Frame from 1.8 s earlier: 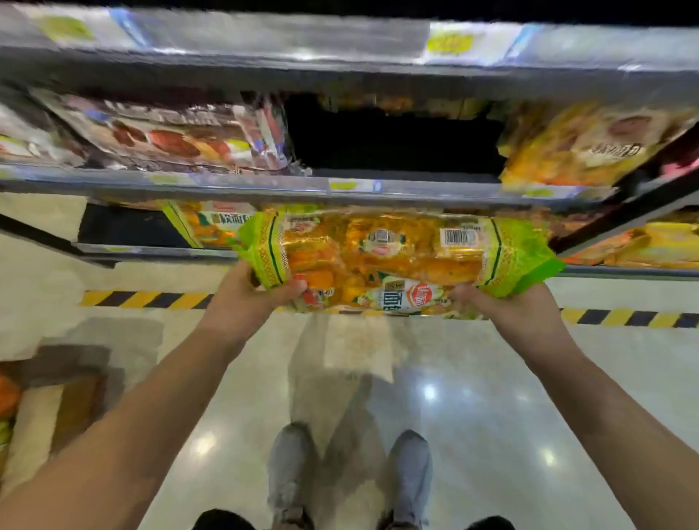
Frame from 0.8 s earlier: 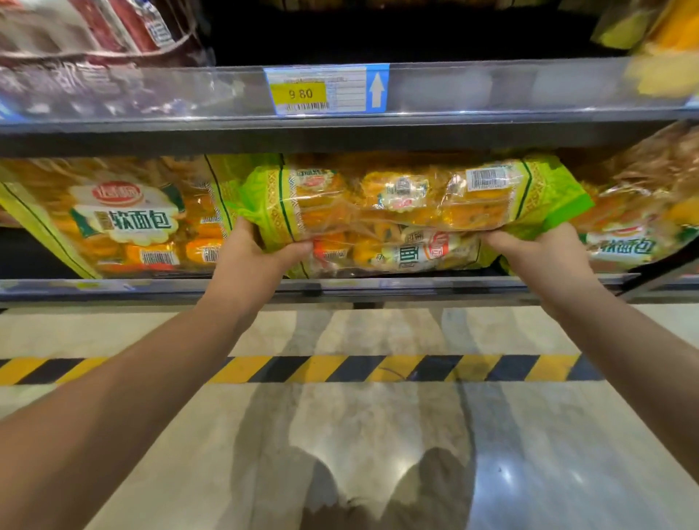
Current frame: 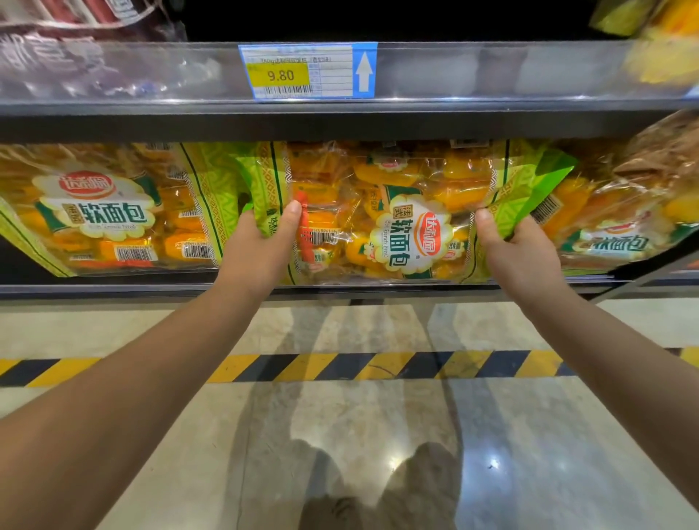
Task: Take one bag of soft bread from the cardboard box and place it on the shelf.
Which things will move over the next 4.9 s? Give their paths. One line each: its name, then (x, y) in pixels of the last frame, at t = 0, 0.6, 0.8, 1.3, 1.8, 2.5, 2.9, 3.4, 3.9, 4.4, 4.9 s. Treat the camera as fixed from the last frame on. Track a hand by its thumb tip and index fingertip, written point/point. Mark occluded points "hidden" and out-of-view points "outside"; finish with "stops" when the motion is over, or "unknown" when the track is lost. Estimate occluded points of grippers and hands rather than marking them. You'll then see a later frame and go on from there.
green-edged soft bread bag: (395, 213) (396, 212) (396, 215) (393, 213) (389, 211) (388, 215) (391, 210) (296, 116) stops
left hand: (293, 195)/(249, 201) (299, 230)/(269, 227) (306, 237)/(268, 228) (298, 235)/(260, 206) (300, 226)/(277, 210) (295, 240)/(263, 214) (311, 265)/(252, 197) unknown
right hand: (482, 208)/(488, 231) (473, 229)/(490, 231) (466, 236)/(487, 234) (470, 228)/(481, 231) (474, 229)/(480, 234) (479, 237)/(485, 232) (479, 258)/(503, 218) unknown

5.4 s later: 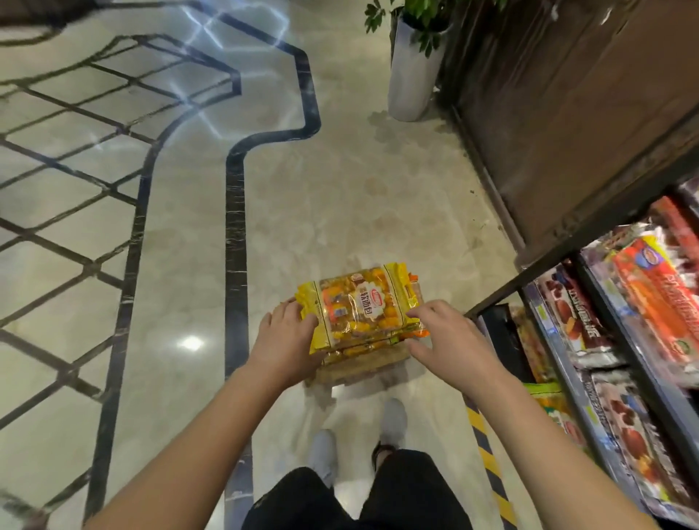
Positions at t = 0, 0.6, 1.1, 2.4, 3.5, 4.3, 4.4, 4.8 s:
yellow soft bread bag with sideways label: (358, 306) (358, 306) (358, 306) (356, 304) (468, 239) (658, 444) (695, 506) outside
left hand: (328, 352)/(316, 318) (340, 302)/(326, 284) (329, 319)/(314, 305) (337, 297)/(325, 302) (435, 227)/(413, 222) (630, 366)/(610, 339) (671, 430)/(640, 381) outside
right hand: (406, 338)/(407, 308) (411, 286)/(408, 273) (396, 293)/(397, 283) (383, 290)/(389, 294) (538, 245)/(538, 238) outside outside outside

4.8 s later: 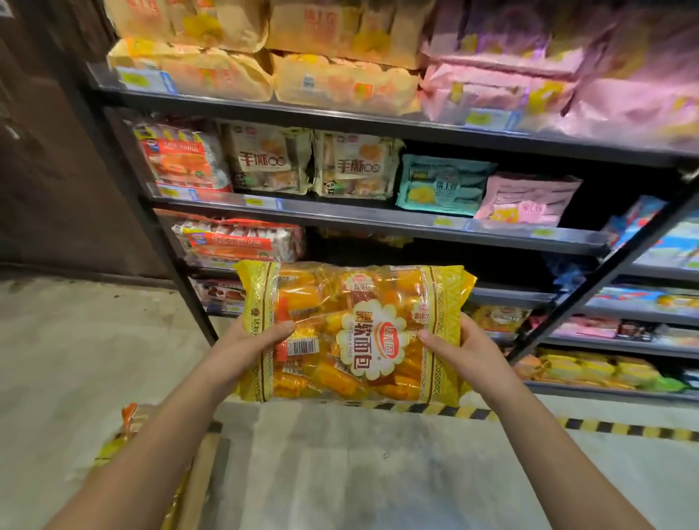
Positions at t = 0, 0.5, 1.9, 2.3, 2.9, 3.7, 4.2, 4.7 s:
yellow soft bread bag with sideways label: (352, 333) (355, 286) (366, 251) (369, 233) (364, 238) stops
left hand: (296, 326)/(290, 310) (306, 283)/(299, 275) (335, 235)/(327, 233) unknown
right hand: (419, 328)/(428, 311) (411, 291)/(420, 280) unknown

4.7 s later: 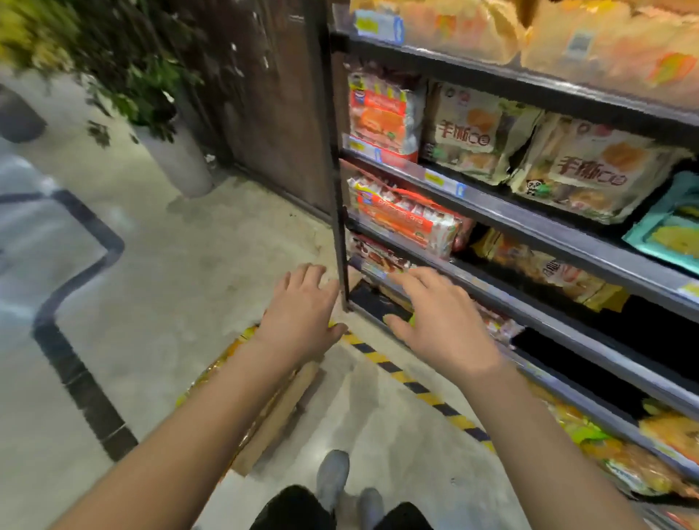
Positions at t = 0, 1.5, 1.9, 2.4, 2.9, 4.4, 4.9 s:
yellow soft bread bag with upright label: (218, 369) (218, 369) (218, 369) (230, 381) (230, 382) (210, 282) (387, 320)
left hand: (351, 320)/(340, 278) (162, 402)/(147, 392) (209, 406)/(184, 399) (212, 403)/(195, 419) (215, 398)/(212, 408) (151, 263)/(166, 274) (341, 272)/(349, 272)
right hand: (385, 312)/(389, 271) (200, 352)/(197, 339) (243, 357)/(242, 347) (250, 357)/(260, 343) (246, 355)/(256, 349) (258, 270)/(287, 274) (464, 357)/(478, 356)

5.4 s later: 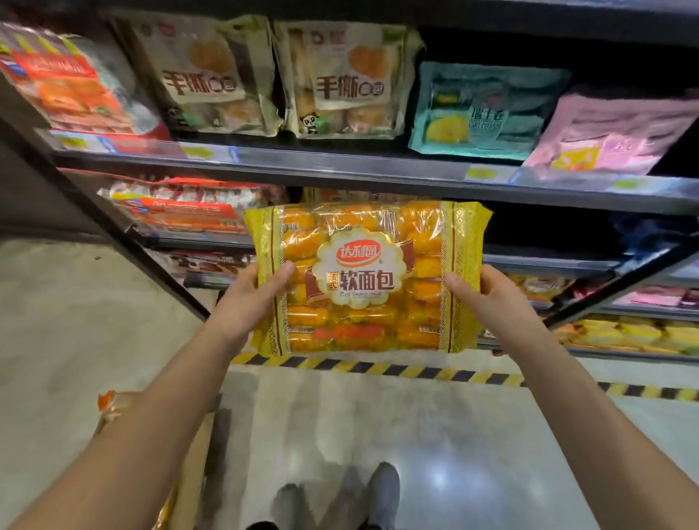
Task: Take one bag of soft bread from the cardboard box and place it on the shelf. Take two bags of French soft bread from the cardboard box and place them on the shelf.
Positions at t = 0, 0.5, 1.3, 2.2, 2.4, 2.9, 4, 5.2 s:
yellow soft bread bag with upright label: (366, 278) (366, 261) (361, 212) (362, 212) (361, 211) (361, 212) (345, 201) hidden
left hand: (293, 255)/(290, 255) (311, 254)/(310, 241) (309, 232)/(291, 210) (311, 192)/(305, 194) (316, 205)/(310, 205) (317, 208)/(301, 221) (229, 304)/(216, 250) outside
right hand: (448, 269)/(451, 267) (428, 270)/(428, 261) (423, 234)/(443, 211) (423, 204)/(421, 211) (423, 208)/(422, 215) (417, 213)/(419, 219) (299, 281)/(277, 227) outside

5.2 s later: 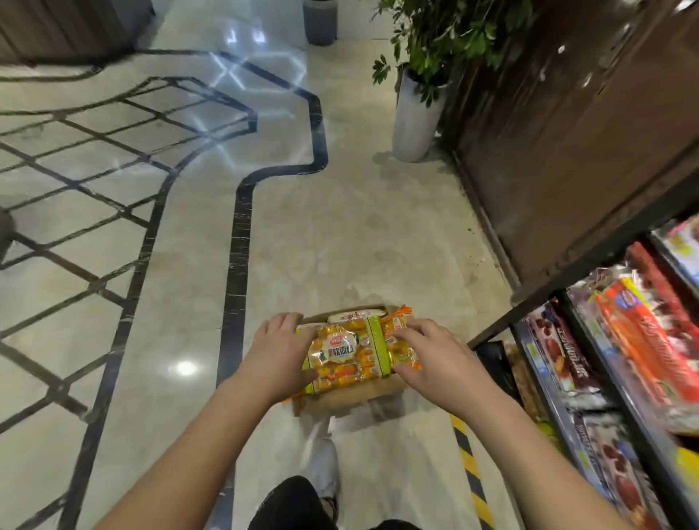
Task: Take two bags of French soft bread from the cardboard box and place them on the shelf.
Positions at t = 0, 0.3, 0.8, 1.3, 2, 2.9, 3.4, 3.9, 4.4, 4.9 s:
orange French soft bread bag: hidden hidden (292, 332) (292, 332) (290, 355) (305, 333) (331, 336) (341, 319) (360, 267) (432, 264)
orange French soft bread bag: (400, 337) (400, 337) (400, 337) (400, 337) (400, 337) (400, 337) (403, 343) (411, 340) (446, 309) (540, 391)
left hand: (321, 370)/(317, 328) (320, 354)/(314, 320) (331, 341)/(319, 323) (307, 363)/(297, 346) (296, 364)/(277, 361) (296, 346)/(288, 342) (312, 341)/(312, 338) (329, 320)/(322, 324) (340, 263)/(331, 269) (403, 244)/(405, 251)
right hand: (394, 361)/(393, 324) (385, 339)/(380, 313) (381, 323)/(378, 309) (360, 351)/(357, 340) (355, 357)/(355, 349) (371, 347)/(373, 335) (396, 337)/(415, 331) (408, 330)/(420, 326) (460, 300)/(464, 294) (587, 407)/(603, 408)

